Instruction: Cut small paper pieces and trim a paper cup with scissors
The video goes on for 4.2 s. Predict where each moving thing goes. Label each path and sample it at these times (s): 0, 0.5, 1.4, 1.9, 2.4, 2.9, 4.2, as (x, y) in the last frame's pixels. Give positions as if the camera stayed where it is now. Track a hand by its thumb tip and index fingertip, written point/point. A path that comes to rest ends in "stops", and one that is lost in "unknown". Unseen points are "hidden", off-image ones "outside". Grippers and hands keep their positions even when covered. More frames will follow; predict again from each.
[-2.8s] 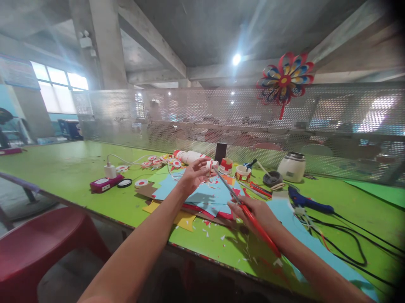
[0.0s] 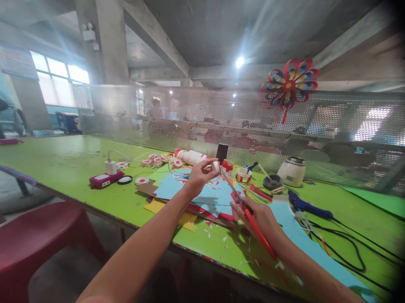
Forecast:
small white paper cup bottom: (215, 167) (215, 168) (215, 168) (214, 168) (211, 167) (206, 170) (206, 174)
left hand: (220, 173)/(218, 161) (221, 174)/(219, 161) (221, 174)/(219, 161) (219, 172)/(217, 160) (208, 162)/(215, 161) (204, 159)/(210, 165) (207, 163)/(208, 169)
right hand: (234, 205)/(234, 205) (234, 204)/(233, 201) (233, 204)/(235, 208) (232, 204)/(235, 208) (234, 206)/(233, 206) (240, 210)/(249, 232) (245, 207)/(234, 219)

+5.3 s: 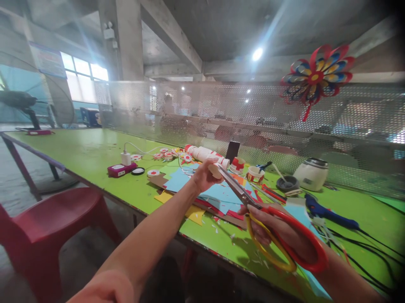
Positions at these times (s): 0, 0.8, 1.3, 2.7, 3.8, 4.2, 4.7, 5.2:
large scissors with red and yellow handles: (251, 204) (252, 204) (251, 203) (252, 203) (254, 204) (251, 208) (262, 196) (251, 208)
left hand: (217, 160)/(219, 167) (218, 161)/(220, 167) (218, 161)/(220, 167) (219, 161)/(219, 167) (220, 162)/(221, 168) (220, 160)/(223, 167) (219, 160)/(224, 165) (222, 160)/(226, 164)
right hand: (249, 209)/(265, 240) (248, 209)/(258, 238) (250, 208)/(249, 227) (251, 206)/(244, 218) (249, 207)/(249, 227) (244, 213)/(256, 230) (255, 198)/(272, 229) (243, 212)/(243, 218)

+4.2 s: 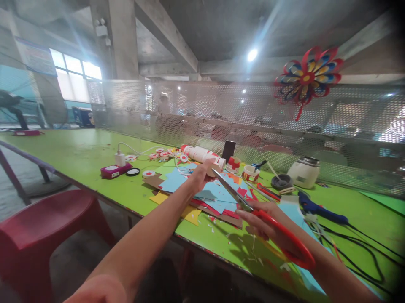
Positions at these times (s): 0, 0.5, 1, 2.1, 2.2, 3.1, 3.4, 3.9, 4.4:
large scissors with red and yellow handles: (246, 206) (256, 195) (246, 207) (262, 191) (261, 192) (262, 190) (261, 192) (261, 188) (258, 184)
small white paper cup bottom: (213, 169) (214, 168) (218, 168) hidden hidden (237, 187) (240, 177) (234, 167) (228, 164)
left hand: (215, 160)/(218, 166) (215, 160)/(219, 164) (217, 159)/(221, 163) (246, 189)/(244, 192) (249, 193)/(247, 194) (241, 179)/(247, 189) (238, 174)/(246, 173) (234, 170)/(239, 164) (231, 166)/(232, 156)
right hand: (239, 212)/(251, 228) (250, 197)/(266, 226) (238, 211)/(238, 217) (250, 196)/(250, 183) (250, 196)/(250, 183) (252, 191)/(253, 184) (250, 192)/(251, 190) (252, 193)/(252, 189) (248, 185)/(247, 189)

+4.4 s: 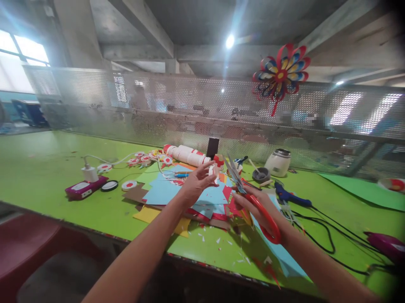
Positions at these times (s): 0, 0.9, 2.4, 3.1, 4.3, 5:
large scissors with red and yellow handles: (243, 191) (237, 205) (241, 207) (250, 207) (244, 209) (245, 208)
small white paper cup bottom: (213, 173) (203, 168) (208, 171) stops
left hand: (216, 175)/(216, 162) (208, 177)/(206, 158) (208, 179)/(210, 160) (218, 178)/(213, 165) (213, 179)/(212, 161) (217, 179)/(211, 161)
right hand: (234, 194)/(233, 195) (232, 208)/(232, 198) (246, 214)/(240, 207) (242, 206)/(238, 199) (246, 215)/(239, 199) (245, 213)/(240, 203)

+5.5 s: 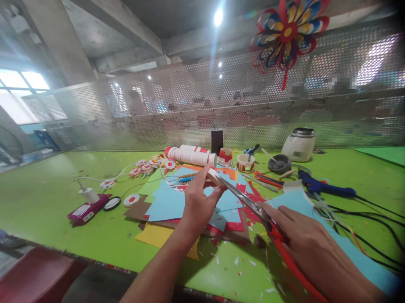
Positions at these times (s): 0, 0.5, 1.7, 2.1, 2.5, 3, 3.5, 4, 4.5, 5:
large scissors with red and yellow handles: (267, 221) (268, 222) (270, 222) (276, 214) (283, 206) (282, 208) (281, 214) (285, 209) (287, 202) (284, 217)
small white paper cup bottom: (214, 177) (214, 177) (215, 179) (212, 178) (224, 187) (252, 213) (242, 206) (239, 194) (233, 191) (245, 201)
left hand: (225, 186)/(212, 164) (226, 185)/(212, 164) (226, 187)/(216, 165) (222, 185)/(211, 165) (236, 196)/(225, 177) (261, 231)/(259, 203) (251, 219)/(250, 199) (246, 212)/(243, 182) (238, 205)/(239, 177) (250, 215)/(251, 189)
right hand: (269, 227)/(258, 209) (270, 229)/(259, 215) (268, 229)/(263, 220) unknown

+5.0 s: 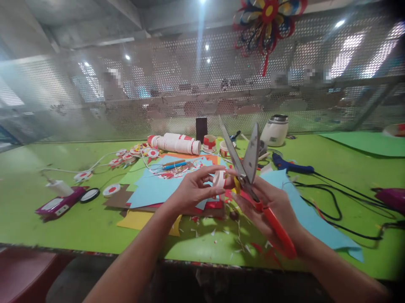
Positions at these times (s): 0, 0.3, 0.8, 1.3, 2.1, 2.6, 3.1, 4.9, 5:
large scissors with red and yellow handles: (249, 189) (248, 195) (248, 183) (227, 196) (224, 203) (226, 203) (227, 203) hidden (229, 202)
small white paper cup bottom: (220, 180) (219, 181) (203, 167) (177, 155) (183, 155) stops
left hand: (223, 192)/(225, 169) (223, 191)/(228, 172) (201, 175)/(208, 156) (167, 155)/(181, 146) (176, 154)/(187, 147) (178, 155)/(188, 148) (178, 155)/(189, 148) stops
right hand: (235, 197)/(226, 176) (236, 198)/(228, 177) (238, 192)/(232, 188) (226, 205)/(216, 210) (222, 210)/(211, 204) (220, 211)/(214, 205) (220, 211)/(216, 206) unknown

